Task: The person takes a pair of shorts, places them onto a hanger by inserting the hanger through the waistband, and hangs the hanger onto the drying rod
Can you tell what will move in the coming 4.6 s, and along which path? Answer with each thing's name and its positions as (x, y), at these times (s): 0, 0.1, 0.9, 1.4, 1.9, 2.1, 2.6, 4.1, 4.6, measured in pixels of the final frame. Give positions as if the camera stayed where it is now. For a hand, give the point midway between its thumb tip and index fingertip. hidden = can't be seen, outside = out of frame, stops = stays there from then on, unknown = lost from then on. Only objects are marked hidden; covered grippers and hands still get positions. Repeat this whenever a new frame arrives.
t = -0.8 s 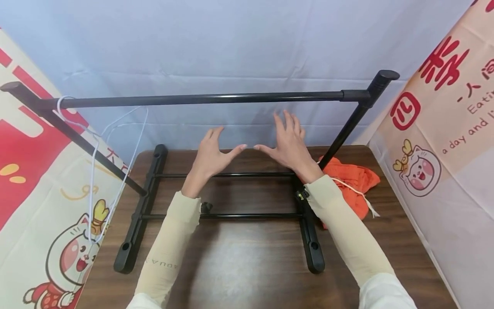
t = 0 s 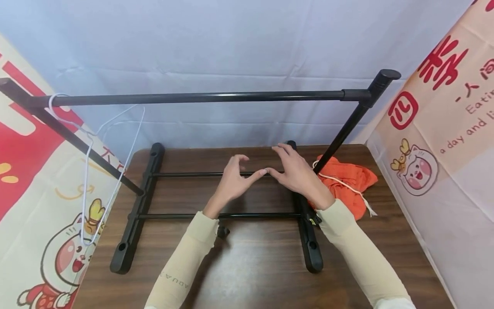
orange drawstring shorts: (347, 185) (347, 185) (347, 185) (347, 185) (347, 185) (347, 185) (331, 186) (318, 179) (308, 182)
left hand: (262, 165) (265, 167) (291, 179) (306, 187) (326, 189) (327, 186) (330, 185) (351, 185) (346, 199)
right hand: (276, 159) (278, 162) (308, 189) (341, 174) (358, 164) (361, 162) (351, 171) unknown

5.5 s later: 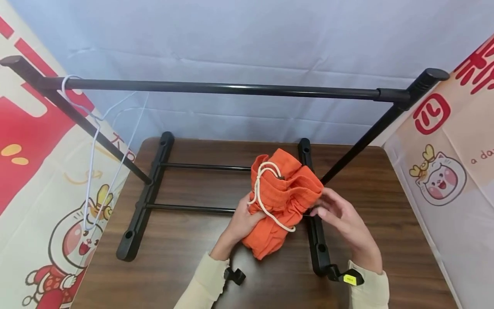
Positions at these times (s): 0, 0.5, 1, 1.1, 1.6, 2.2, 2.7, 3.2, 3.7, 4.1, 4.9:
orange drawstring shorts: (282, 199) (275, 188) (275, 183) (274, 183) (277, 179) (303, 164) (290, 160) (266, 177) (263, 186) (263, 201) (263, 207)
left hand: (277, 201) (272, 187) (276, 187) (275, 186) (270, 182) (279, 191) (266, 190) (253, 179) (259, 175) (267, 188) (258, 214)
right hand: (319, 199) (292, 185) (288, 177) (287, 176) (298, 163) (343, 165) (324, 157) (292, 156) (274, 166) (266, 188) (329, 150)

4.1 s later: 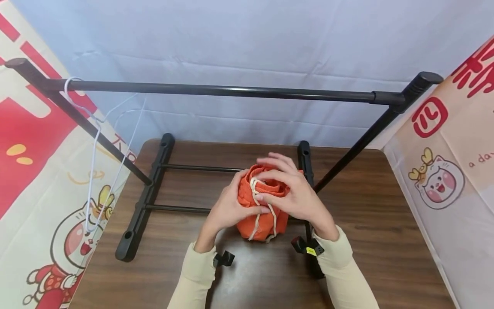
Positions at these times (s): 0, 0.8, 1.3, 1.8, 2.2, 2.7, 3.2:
orange drawstring shorts: (261, 202) (260, 207) (265, 211) (262, 211) (251, 209) (240, 209) (233, 210)
left hand: (265, 189) (256, 214) (270, 236) (260, 224) (237, 202) (213, 185) (185, 178)
right hand: (264, 188) (325, 151) (261, 152) (265, 170) (278, 178) (276, 206) (295, 217)

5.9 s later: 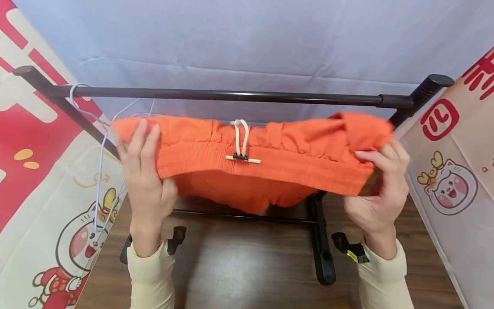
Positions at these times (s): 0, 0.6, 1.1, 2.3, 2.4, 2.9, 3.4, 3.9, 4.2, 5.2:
orange drawstring shorts: (251, 163) (255, 203) (253, 203) (250, 203) (251, 203) (249, 203) (249, 204) stops
left hand: (167, 149) (211, 183) (207, 185) (146, 145) (136, 141) (113, 120) (115, 122) (137, 112) (136, 114) (125, 119)

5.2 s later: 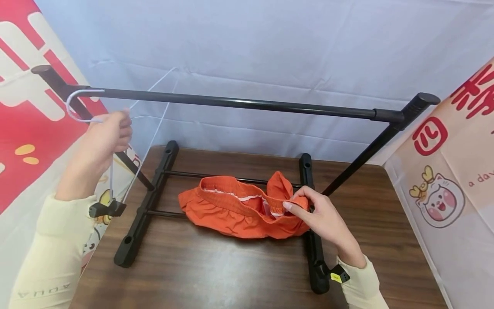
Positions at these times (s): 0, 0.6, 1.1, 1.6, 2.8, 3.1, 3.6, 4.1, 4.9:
orange drawstring shorts: (245, 210) (245, 211) (244, 211) (246, 211) (251, 214) (253, 213) (246, 212) (244, 212) (255, 206)
light blue wire hanger: (117, 120) (163, 154) (189, 160) (199, 162) (236, 193) (235, 198) (237, 198) (238, 192) (253, 175)
left hand: (131, 120) (181, 155) (204, 165) (212, 166) (245, 195) (233, 204) (237, 205) (236, 200) (220, 184)
right hand: (294, 205) (294, 207) (292, 207) (293, 207) (308, 197) (317, 189) (304, 188) (291, 194) (313, 203)

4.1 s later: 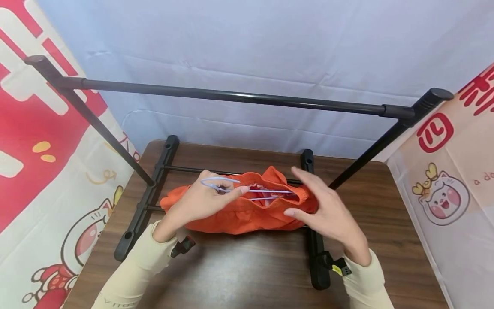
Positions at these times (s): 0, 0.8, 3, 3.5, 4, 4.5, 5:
orange drawstring shorts: (245, 209) (258, 203) hidden (238, 212) (241, 213) (245, 197) (215, 171)
light blue wire hanger: (241, 190) (255, 172) hidden (219, 165) (243, 160) (227, 138) (176, 116)
left hand: (239, 197) (222, 180) unknown
right hand: (294, 191) (316, 200) (313, 219) (336, 188) (346, 159) stops

